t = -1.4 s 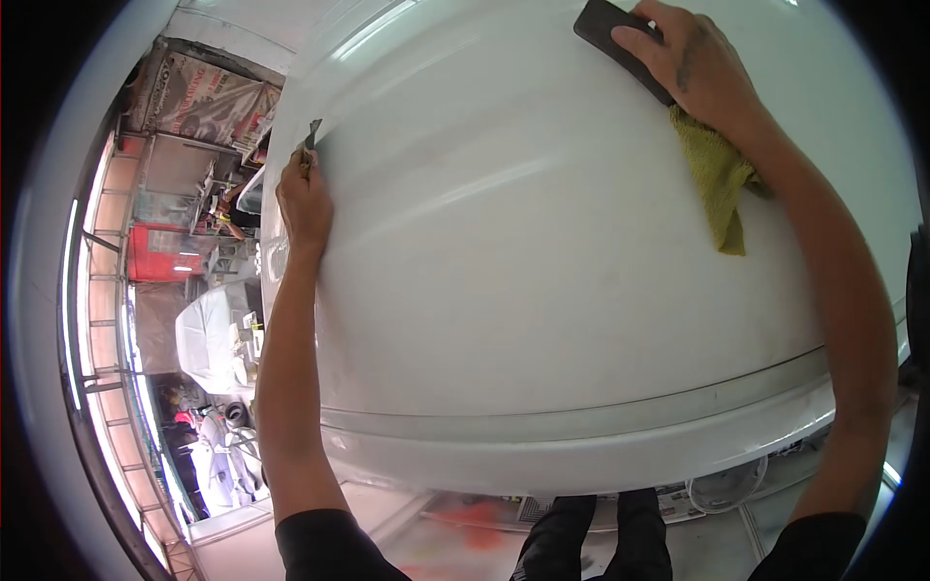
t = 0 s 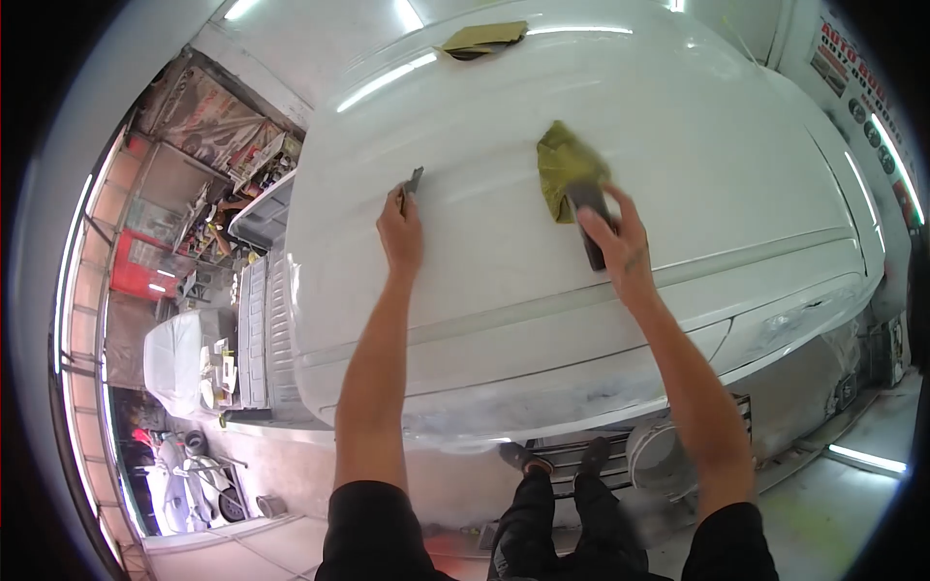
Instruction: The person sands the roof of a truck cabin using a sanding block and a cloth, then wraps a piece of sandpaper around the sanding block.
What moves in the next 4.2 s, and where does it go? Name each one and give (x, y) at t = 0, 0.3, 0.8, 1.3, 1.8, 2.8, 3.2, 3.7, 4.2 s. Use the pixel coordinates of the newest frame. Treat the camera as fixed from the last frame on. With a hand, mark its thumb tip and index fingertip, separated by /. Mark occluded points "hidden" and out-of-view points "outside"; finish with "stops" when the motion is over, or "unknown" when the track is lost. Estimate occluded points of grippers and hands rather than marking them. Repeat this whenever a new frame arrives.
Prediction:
dark rectangular sanding block: (590, 221) (604, 284) (559, 427) (499, 479) (513, 495) (488, 506) (463, 522) (409, 520) (368, 523)
gray sandpaper piece with yellow backing: (411, 183) (456, 291) (528, 447) (460, 452) (447, 507) (420, 510) (423, 530) (395, 527) (348, 508)
left hand: (409, 200)/(405, 190) (423, 289)/(448, 276) (543, 471)/(540, 438) (457, 476)/(477, 446) (411, 506)/(428, 488) (442, 565)/(434, 555) (396, 536)/(402, 515) (372, 520)/(394, 499) (347, 523)/(361, 496)
right hand: (583, 216)/(596, 189) (596, 290)/(586, 262) (550, 451)/(540, 429) (483, 504)/(480, 465) (495, 517)/(490, 481) (466, 517)/(465, 497) (446, 532)/(439, 516) (401, 535)/(402, 501) (367, 534)/(353, 505)

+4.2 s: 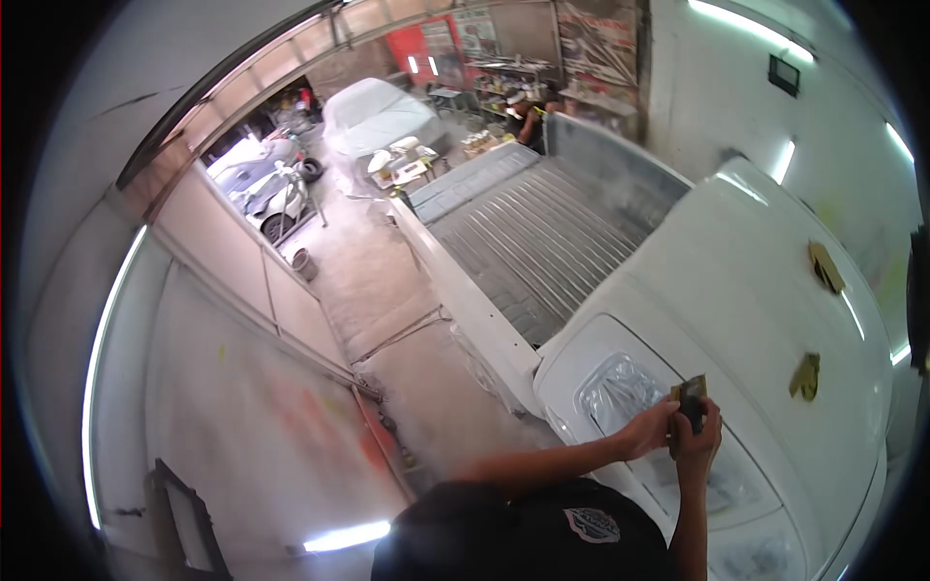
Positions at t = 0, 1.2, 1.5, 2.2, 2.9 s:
dark rectangular sanding block: (690, 414) (632, 390) (599, 383) (594, 392) (635, 436)
gray sandpaper piece with yellow backing: (687, 397) (638, 380) (605, 373) (600, 382) (644, 429)
left hand: (674, 402)/(692, 398) (630, 382)/(624, 367) (600, 374)/(593, 366) (595, 384)/(586, 374) (642, 428)/(633, 415)
right hand: (684, 418)/(704, 399) (652, 469)/(645, 457) outside (619, 575)/(611, 561) (782, 507)/(759, 490)

